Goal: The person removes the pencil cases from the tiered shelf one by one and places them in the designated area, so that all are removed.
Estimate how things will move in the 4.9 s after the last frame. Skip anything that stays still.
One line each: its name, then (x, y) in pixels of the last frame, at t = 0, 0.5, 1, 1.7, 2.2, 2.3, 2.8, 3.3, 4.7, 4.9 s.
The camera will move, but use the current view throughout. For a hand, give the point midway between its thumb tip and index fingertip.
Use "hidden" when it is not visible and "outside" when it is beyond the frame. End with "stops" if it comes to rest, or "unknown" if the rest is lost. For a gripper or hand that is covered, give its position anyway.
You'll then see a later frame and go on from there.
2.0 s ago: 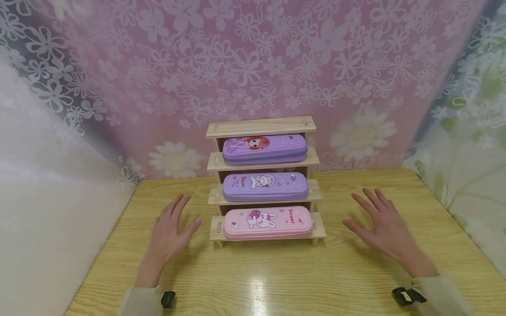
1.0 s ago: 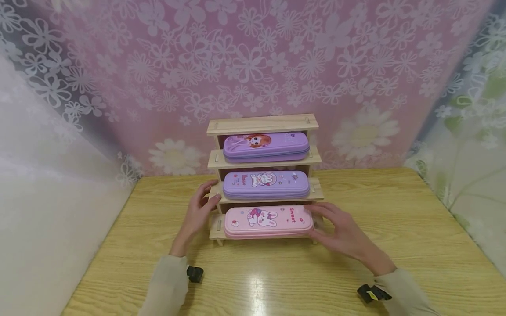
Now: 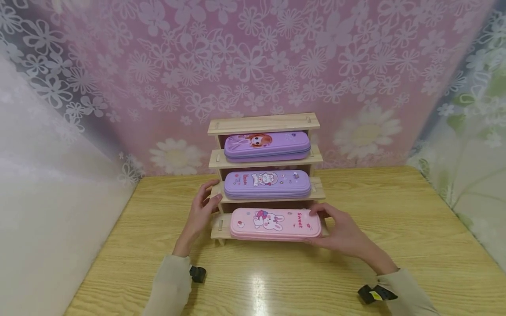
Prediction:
pink bunny pencil case: (276, 223) (301, 225) (326, 224) (363, 220) (381, 211) (378, 205) (352, 198) (343, 200) stops
right hand: (312, 227) (335, 224) (358, 223) (398, 221) (415, 216) (410, 214) (374, 215) (359, 220) (313, 186) (307, 184)

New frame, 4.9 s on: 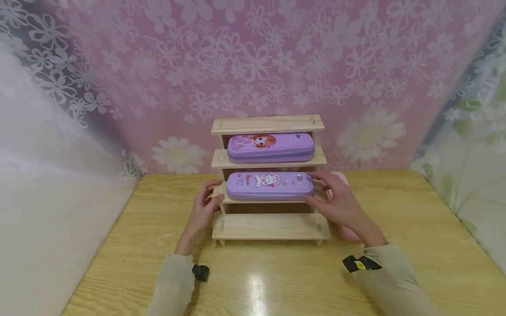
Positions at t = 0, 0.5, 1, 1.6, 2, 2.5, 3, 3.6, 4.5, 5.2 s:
lavender bunny pencil case: (270, 184) (270, 184) (272, 188) (294, 189) (317, 188) (336, 193) (358, 195) (387, 193) (390, 194) (378, 201)
right hand: (310, 186) (306, 189) (305, 193) (327, 192) (352, 194) (373, 198) (396, 202) (423, 202) (413, 207) (396, 225)

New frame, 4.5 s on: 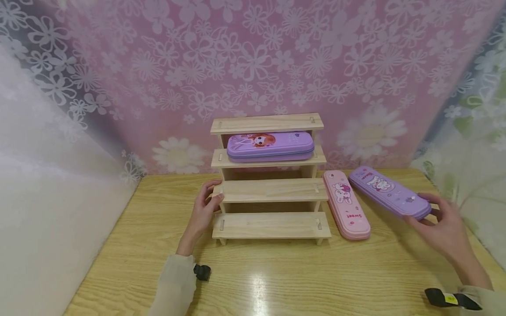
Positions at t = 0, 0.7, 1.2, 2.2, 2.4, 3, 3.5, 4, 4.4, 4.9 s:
lavender bunny pencil case: (388, 192) (376, 200) stops
purple pencil case with cartoon girl: (270, 145) (270, 145) (270, 145) (270, 145) (270, 145) (270, 145) (271, 145) (268, 151) (269, 152) (279, 157)
right hand: (413, 205) (397, 224) (399, 210) (351, 169) (340, 161) (314, 149) (309, 150) (304, 151) (304, 159) (315, 167)

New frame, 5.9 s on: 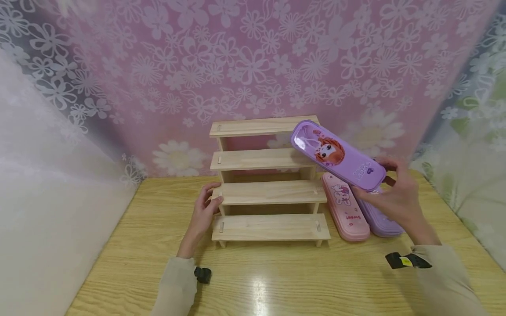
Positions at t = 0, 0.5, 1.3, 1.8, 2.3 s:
purple pencil case with cartoon girl: (338, 156) (367, 157) (402, 174) (415, 191) (414, 196)
right hand: (372, 177) (401, 181) (430, 196) (442, 207) (439, 212)

